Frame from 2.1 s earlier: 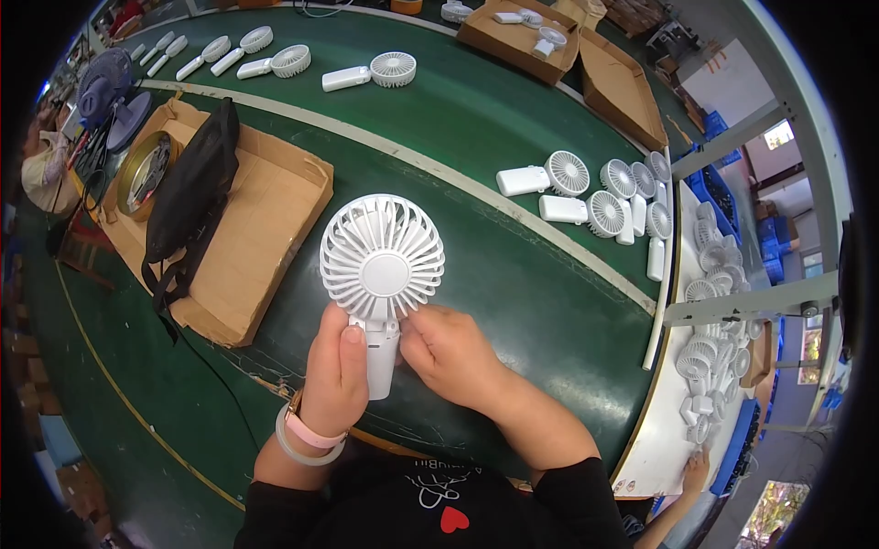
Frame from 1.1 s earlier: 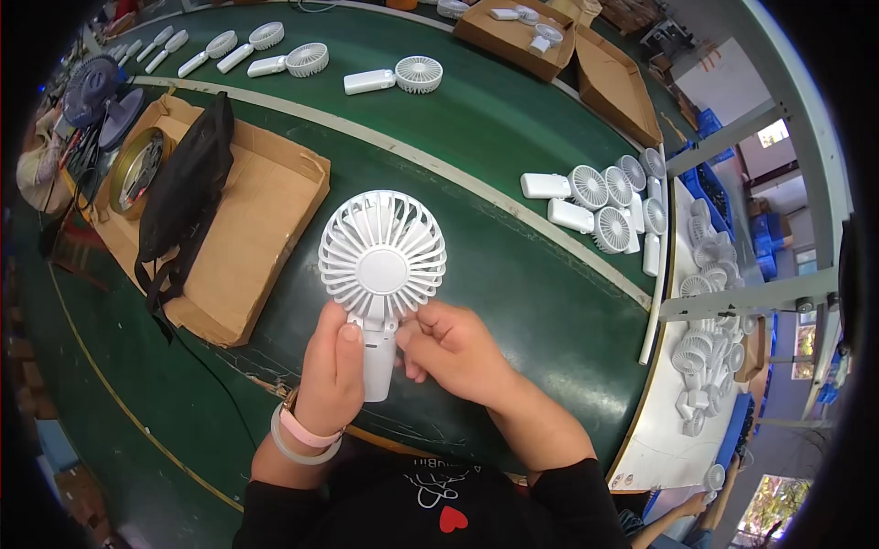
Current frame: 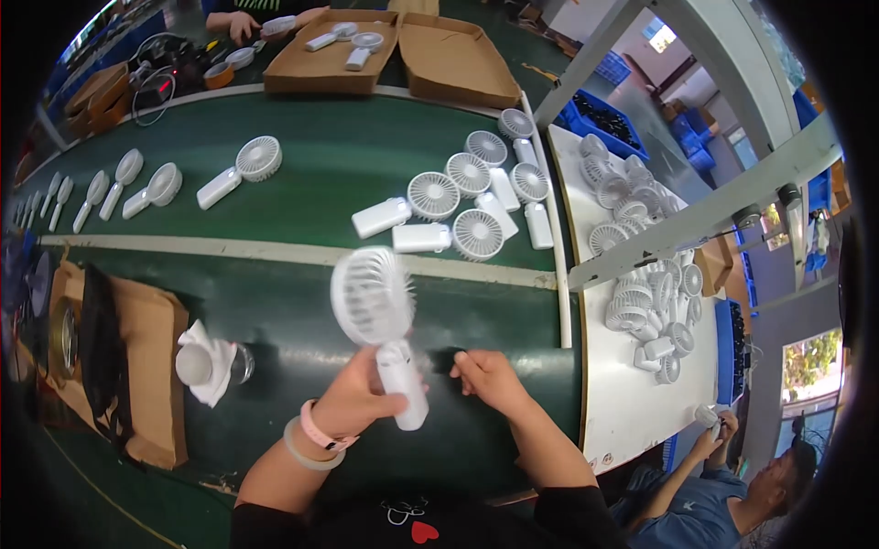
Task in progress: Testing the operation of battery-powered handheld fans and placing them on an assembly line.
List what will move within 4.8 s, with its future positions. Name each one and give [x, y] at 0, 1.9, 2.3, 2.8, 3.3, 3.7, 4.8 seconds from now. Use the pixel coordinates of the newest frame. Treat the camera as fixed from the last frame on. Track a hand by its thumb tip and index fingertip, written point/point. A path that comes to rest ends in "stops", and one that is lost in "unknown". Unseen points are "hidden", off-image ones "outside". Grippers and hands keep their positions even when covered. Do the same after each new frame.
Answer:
white handheld fan: [383, 329] [352, 264] [346, 264] [348, 270] [352, 272] [350, 270] [339, 283]
white handheld fan: [412, 203] [439, 248] [441, 248] [423, 262] [424, 262] [422, 262] [375, 271]
white handheld fan: [455, 235] [455, 235] [455, 235] [455, 235] [455, 235] [455, 235] [461, 255]
left hand: [406, 393]/[401, 332] [378, 303]/[374, 275] [361, 299]/[365, 275] [331, 294]/[360, 289] [331, 296]/[367, 291] [331, 292]/[368, 285] [326, 300]/[386, 284]
right hand: [454, 360]/[450, 370] [468, 274]/[428, 259] [457, 274]/[422, 266] [421, 294]/[412, 275] [421, 292]/[413, 277] [416, 294]/[406, 278] [494, 280]/[451, 272]

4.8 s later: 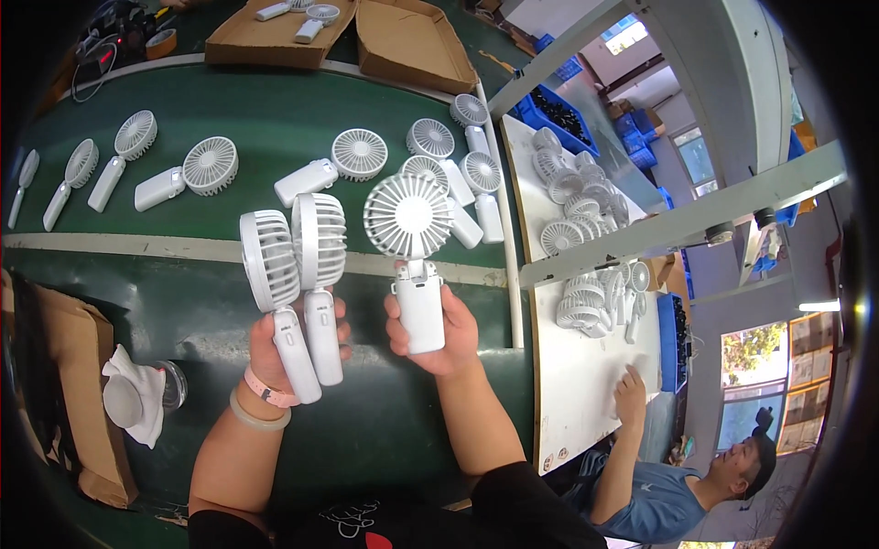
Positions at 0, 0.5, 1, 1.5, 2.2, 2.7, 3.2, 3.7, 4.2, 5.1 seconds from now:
white handheld fan: [279, 296] [289, 288] [295, 299] [294, 300] [342, 205] [328, 270] [438, 310] [619, 366] stops
white handheld fan: [319, 277] [325, 276] [325, 277] [325, 278] [344, 231] [368, 270] [459, 321] [602, 357] stops
white handheld fan: [413, 255] [394, 262] [380, 269] [384, 268] [359, 302] [410, 282] [488, 351] [581, 351] stops
white handheld fan: [441, 196] [441, 196] [441, 196] [441, 196] [441, 196] [441, 196] [441, 196] [441, 196] [458, 222] [457, 256]
white handheld fan: [191, 173] [191, 173] [191, 173] [191, 173] [191, 173] [191, 173] [191, 173] [191, 173] [355, 184] [414, 248]
left hand: [262, 313]/[329, 288] [269, 319]/[335, 294] [293, 333]/[331, 297] [295, 330]/[323, 279] [341, 352]/[340, 286] [352, 354]/[324, 275] [362, 359]/[366, 317] [412, 469]/[443, 432] [299, 211]/[301, 169] [320, 300]/[379, 290]
right hand: [448, 282]/[401, 273] [402, 297]/[379, 279] [375, 304]/[368, 282] [376, 303]/[368, 281] [367, 353]/[349, 292] [446, 313]/[354, 287] [476, 405]/[457, 350] [553, 367]/[579, 350] [452, 246]/[464, 212] [461, 283]/[404, 264]

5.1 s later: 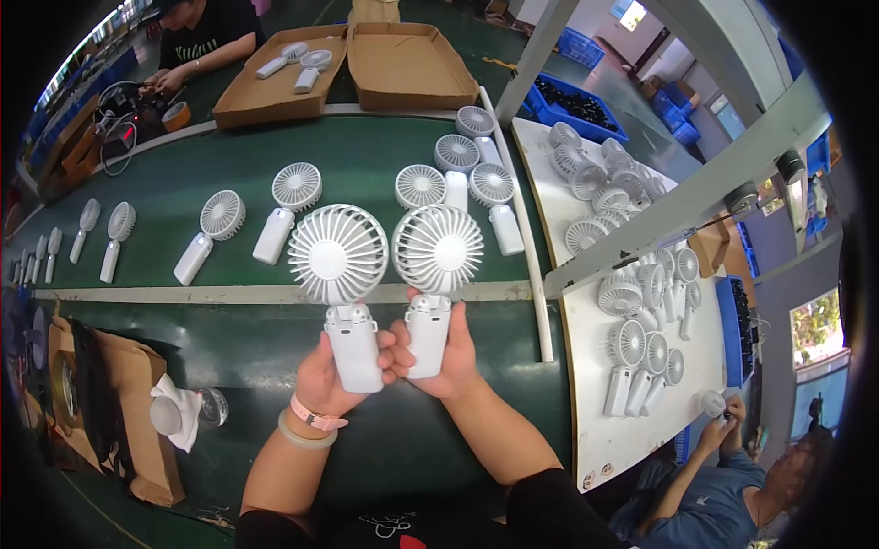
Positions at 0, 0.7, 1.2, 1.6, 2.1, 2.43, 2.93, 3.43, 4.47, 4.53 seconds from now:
white handheld fan: [433, 281] [428, 264] [403, 260] [401, 265] [406, 265] [403, 271] [391, 279] [344, 292] [339, 298] [342, 300]
white handheld fan: [343, 288] [325, 279] [286, 274] [294, 273] [295, 272] [288, 272] [301, 291] [297, 284] [307, 304] [309, 305]
white handheld fan: [419, 192] [419, 192] [419, 192] [419, 192] [419, 192] [419, 192] [419, 192] [455, 234] [398, 289] [399, 288]
left hand: [322, 333]/[380, 319] [362, 331]/[359, 303] [356, 326]/[351, 298] [353, 325]/[349, 298] [355, 330]/[349, 297] [357, 333]/[343, 297] [331, 336]/[345, 297] [301, 318]/[339, 303] [314, 346]/[344, 293] [313, 349]/[344, 293]
right hand: [467, 303]/[406, 291] [463, 285]/[411, 278] [412, 291]/[400, 278] [403, 297]/[395, 284] [403, 298]/[399, 281] [399, 306]/[397, 281] [385, 318]/[382, 289] [473, 256]/[449, 243] [393, 325]/[391, 290] [391, 327]/[388, 293]

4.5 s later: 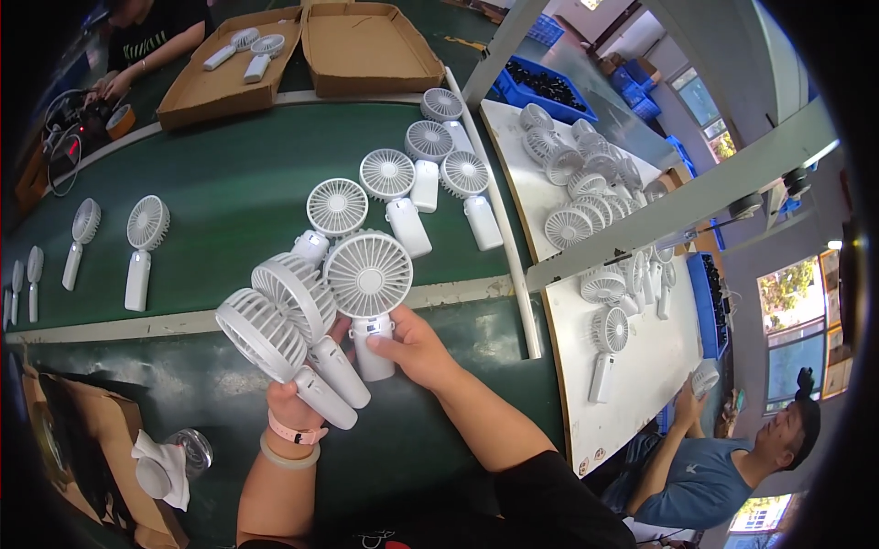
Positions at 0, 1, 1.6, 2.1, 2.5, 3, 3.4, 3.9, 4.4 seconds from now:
white handheld fan: [310, 321] [538, 363] [611, 325] hidden hidden hidden hidden hidden hidden
white handheld fan: [282, 354] [498, 371] [631, 327] hidden hidden hidden hidden hidden hidden
white handheld fan: [369, 296] [577, 395] [595, 348] [605, 353] stops
white handheld fan: [396, 195] [396, 195] [396, 195] [396, 195] [390, 192] [396, 194] [462, 265] [448, 304] [401, 336]
white handheld fan: [327, 222] [322, 210] [377, 300] [328, 292] [322, 287] [315, 281] [306, 282] [325, 274] [94, 501]
left hand: [288, 385]/[310, 310] [317, 248]/[290, 221] [353, 355]/[387, 323] [343, 347]/[350, 295] unknown
right hand: [367, 342]/[358, 303] [579, 422]/[508, 383] [592, 376]/[626, 351] [452, 311]/[453, 295] [401, 246]/[413, 219] [410, 245]/[431, 214] [463, 333]/[453, 294] [450, 365]/[462, 323] [181, 470]/[157, 421]

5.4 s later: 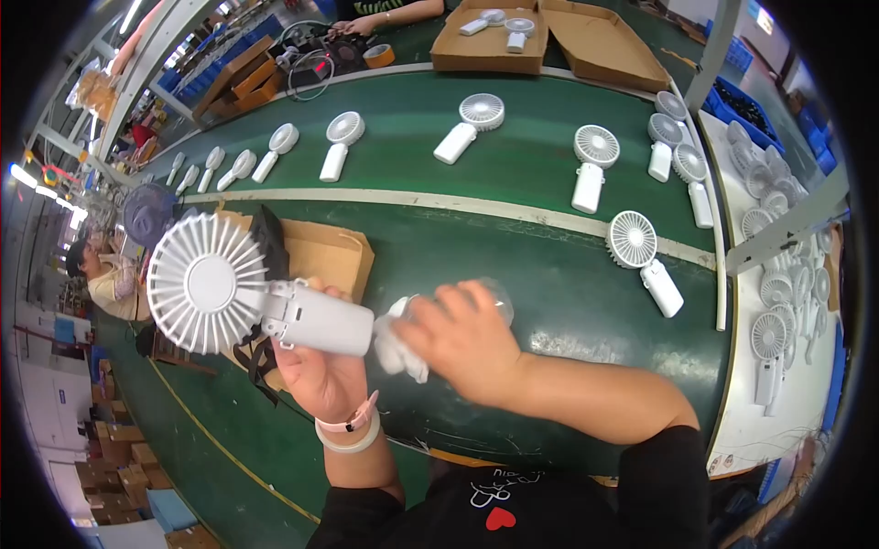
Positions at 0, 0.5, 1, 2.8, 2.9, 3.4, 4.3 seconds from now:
white handheld fan: [641, 257] [641, 257] [650, 246] [622, 218] [622, 218] [579, 207] [591, 213]
white handheld fan: [250, 298] [509, 293] [598, 238] [573, 232] [574, 232] [548, 218] [555, 231]
white handheld fan: [593, 162] [593, 162] [593, 162] [593, 162] [593, 162] [647, 184] [631, 234]
left hand: [309, 351]/[281, 294] [523, 356]/[525, 298] [609, 277]/[605, 245] [571, 242]/[580, 220] [571, 243]/[580, 222] [538, 221]/[565, 218] [551, 240]/[589, 230]
right hand: [428, 340]/[404, 316] [475, 356]/[466, 301] [661, 297]/[658, 272] [617, 247]/[611, 230] [614, 248]/[609, 231] [656, 207]/[668, 179] [631, 247]/[623, 233]

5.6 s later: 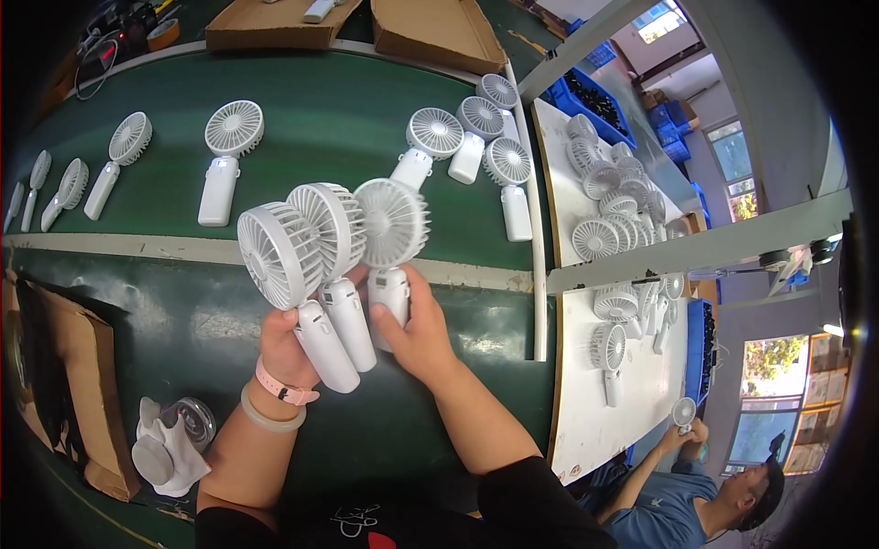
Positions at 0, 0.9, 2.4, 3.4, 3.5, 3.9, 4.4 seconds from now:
white handheld fan: [336, 264] [360, 249] [423, 260] [643, 363] [643, 363] [643, 363] hidden
white handheld fan: [297, 288] [363, 194] [384, 268] [656, 371] [656, 371] [656, 371] hidden
white handheld fan: [390, 255] [365, 324] [461, 305] [642, 403] [642, 403] [642, 403] hidden
white handheld fan: [228, 154] [228, 154] [228, 154] [228, 154] [228, 154] [228, 154] [396, 172]
left hand: [290, 310]/[335, 258] [368, 369]/[367, 289] [364, 354]/[365, 310] [410, 449]/[439, 418] [403, 441]/[433, 413] [290, 249]/[289, 219] [387, 223]/[381, 201]
right hand: [378, 309]/[397, 264] [349, 395]/[372, 288] [472, 315]/[404, 275] [587, 358]/[612, 345] [524, 313]/[537, 296] [410, 274]/[407, 263] [418, 280]/[418, 270]

